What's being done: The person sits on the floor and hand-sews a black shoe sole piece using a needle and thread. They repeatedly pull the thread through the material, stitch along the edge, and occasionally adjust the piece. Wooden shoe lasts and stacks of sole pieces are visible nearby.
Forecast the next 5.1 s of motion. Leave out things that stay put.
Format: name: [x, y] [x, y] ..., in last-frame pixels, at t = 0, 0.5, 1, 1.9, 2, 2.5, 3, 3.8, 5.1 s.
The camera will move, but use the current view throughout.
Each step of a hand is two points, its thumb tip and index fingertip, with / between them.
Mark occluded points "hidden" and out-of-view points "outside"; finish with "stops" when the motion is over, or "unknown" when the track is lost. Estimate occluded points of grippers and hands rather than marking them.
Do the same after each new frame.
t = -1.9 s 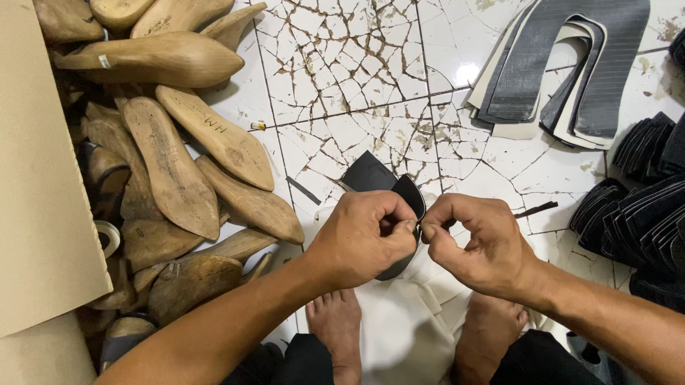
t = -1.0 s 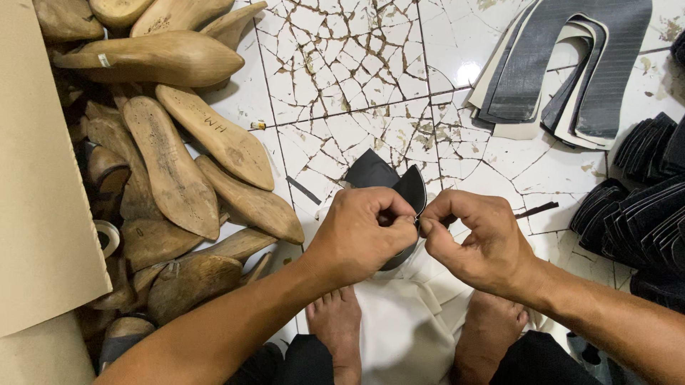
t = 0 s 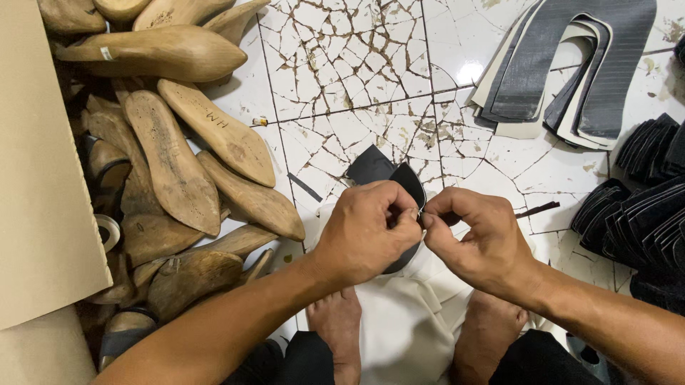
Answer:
black U-shaped leather shoe piece: [402, 186] [402, 183] [398, 186] [398, 193] [398, 193] [390, 187] [389, 195] [394, 203] [392, 204]
left hand: [415, 218]/[407, 216] [414, 214]/[409, 214] [413, 220]/[412, 216] [410, 227]/[408, 225] [411, 226]/[408, 227] [413, 220]/[408, 219] [401, 242]/[409, 217] [404, 250]/[401, 249] [409, 247]/[402, 246]
right hand: [431, 225]/[429, 219] [429, 219]/[425, 215] [433, 222]/[430, 217] [429, 223]/[420, 229] [428, 224]/[421, 230] [431, 246]/[429, 242] [434, 242]/[423, 239] [425, 252]/[415, 259] [425, 247]/[417, 256]

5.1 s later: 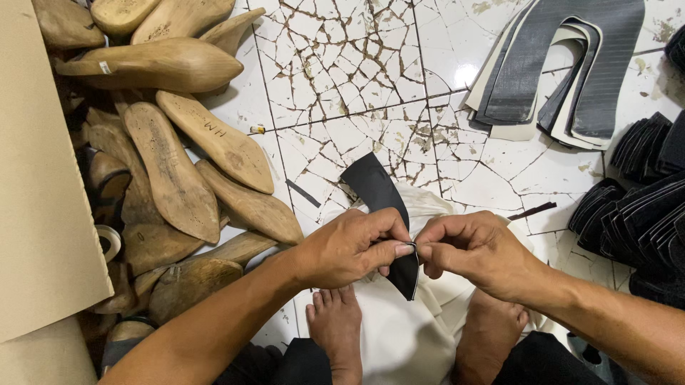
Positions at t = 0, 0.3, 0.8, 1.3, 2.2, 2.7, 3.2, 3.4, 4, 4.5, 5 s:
left hand: [407, 251]/[400, 249] [410, 248]/[402, 245] [407, 247]/[399, 241] [407, 246]/[399, 240] [408, 237]/[398, 233] [404, 250]/[404, 253] [408, 253]/[403, 258] [410, 256]/[404, 258] [405, 250]/[401, 249] [406, 253]/[400, 253] [405, 256]/[400, 255]
right hand: [424, 251]/[416, 259] [426, 251]/[417, 256] [428, 248]/[418, 253] [425, 247]/[418, 251] [433, 234]/[428, 239] [423, 254]/[420, 254] [426, 256]/[422, 258] [427, 258]/[424, 256] [425, 249]/[420, 252] stops

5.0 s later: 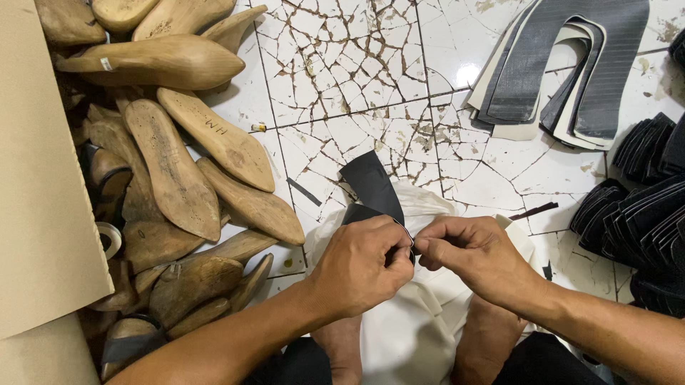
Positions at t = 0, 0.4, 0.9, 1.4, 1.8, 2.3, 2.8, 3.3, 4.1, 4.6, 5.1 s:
black U-shaped leather shoe piece: [380, 207] [379, 209] [377, 210] [375, 210] [375, 212] [380, 211] [392, 220] [378, 193] [390, 189] [397, 206] [392, 206]
left hand: [405, 255]/[401, 254] [406, 255]/[402, 254] [407, 259]/[402, 256] [409, 258]/[398, 260] [410, 259]/[401, 260] [408, 246]/[408, 256] [360, 248]/[361, 186] [346, 223]/[339, 222] [334, 196]/[319, 178] [396, 206]/[381, 160] [393, 215]/[389, 175]
right hand: [424, 246]/[417, 253] [425, 246]/[417, 253] [422, 251]/[416, 257] [423, 251]/[418, 259] [423, 255]/[420, 257] [425, 257]/[424, 252] [458, 206]/[451, 208] [439, 186]/[429, 187] [427, 206]/[429, 202] [421, 233]/[418, 225] [420, 218]/[408, 222]

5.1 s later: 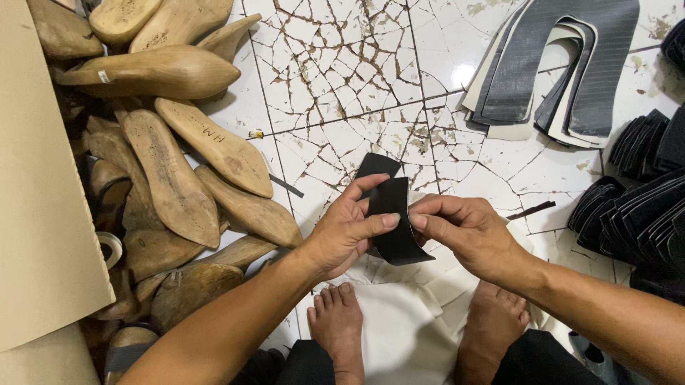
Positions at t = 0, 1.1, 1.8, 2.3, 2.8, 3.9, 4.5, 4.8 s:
left hand: [391, 217]/[387, 178] [393, 225]/[388, 186] [400, 226]/[391, 213] [406, 232]/[405, 228] [406, 234]/[404, 230] [407, 231]/[404, 231] [408, 236]/[405, 236] [405, 238]/[398, 237]
right hand: [418, 220]/[407, 225] [420, 227]/[411, 234] [428, 224]/[427, 230] [422, 234]/[420, 235] [423, 237]/[421, 237] [422, 235]/[421, 240] [423, 241]/[422, 244] [421, 237]/[416, 240]

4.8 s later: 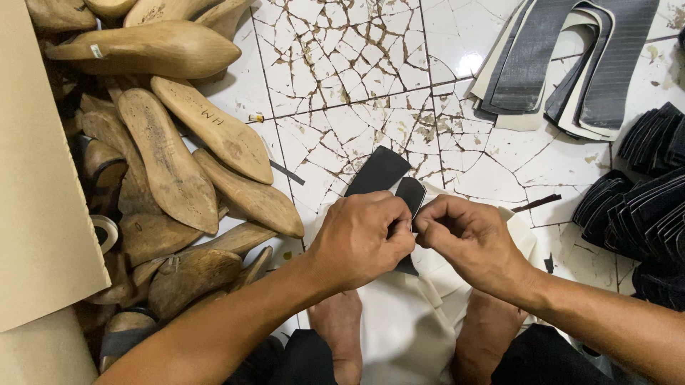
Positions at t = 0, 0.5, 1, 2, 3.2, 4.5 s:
black U-shaped leather shoe piece: [406, 198] [403, 199] [401, 204] [402, 205] [403, 201] [404, 230]
left hand: [408, 228]/[401, 228] [406, 227]/[402, 230] [409, 235]/[401, 237] [408, 233]/[404, 230] [407, 229]/[401, 229] [411, 229]/[407, 202]

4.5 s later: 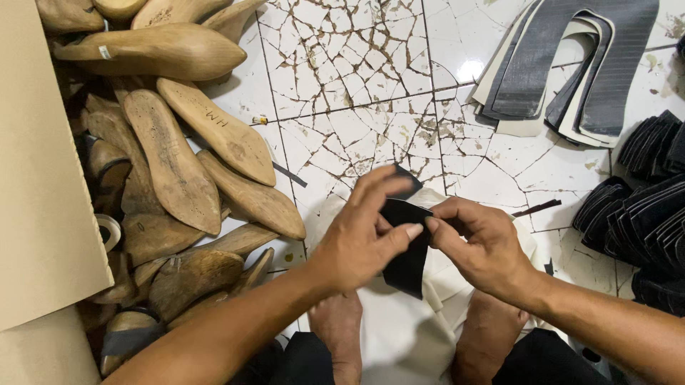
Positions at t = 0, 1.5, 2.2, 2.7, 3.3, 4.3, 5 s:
left hand: [412, 232]/[408, 205] [400, 249]/[405, 242] [402, 248]/[404, 240] [403, 247]/[405, 241] [402, 248]/[403, 238] stops
right hand: [429, 227]/[426, 228] [426, 250]/[411, 254] [427, 248]/[413, 252] stops

